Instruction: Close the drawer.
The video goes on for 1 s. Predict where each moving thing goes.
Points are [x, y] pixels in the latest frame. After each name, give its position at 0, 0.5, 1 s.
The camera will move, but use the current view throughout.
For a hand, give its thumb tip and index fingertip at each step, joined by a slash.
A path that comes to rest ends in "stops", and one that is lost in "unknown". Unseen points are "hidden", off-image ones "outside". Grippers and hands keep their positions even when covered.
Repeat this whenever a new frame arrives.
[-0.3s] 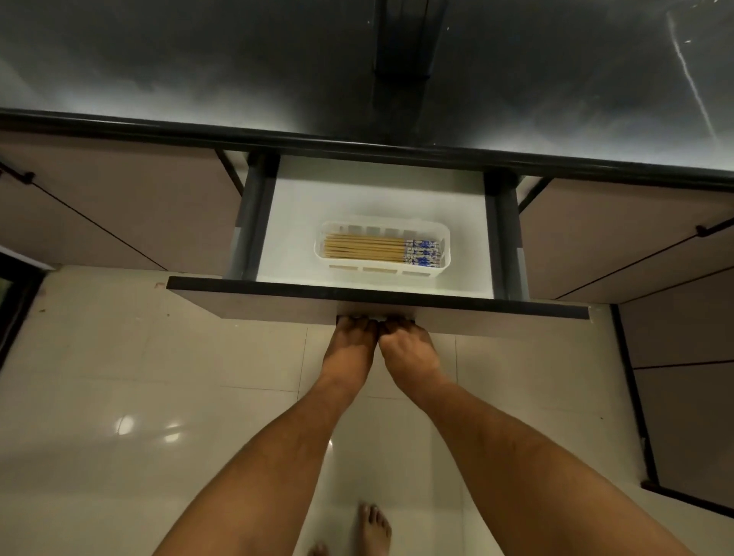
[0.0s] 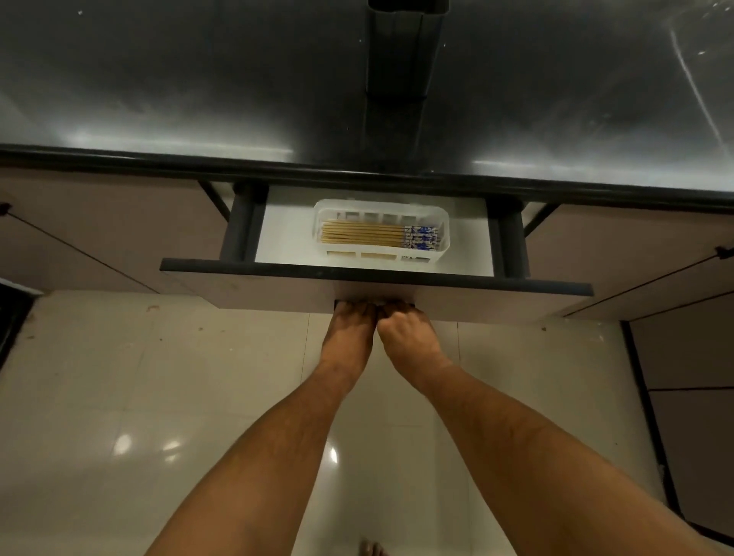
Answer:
kitchen drawer with black handle: [376, 283] [378, 228] [377, 219]
left hand: [351, 337]/[368, 306] [357, 273]/[371, 248] [367, 238]/[377, 229]
right hand: [387, 334]/[383, 329] [391, 266]/[383, 264] [388, 230]/[383, 225]

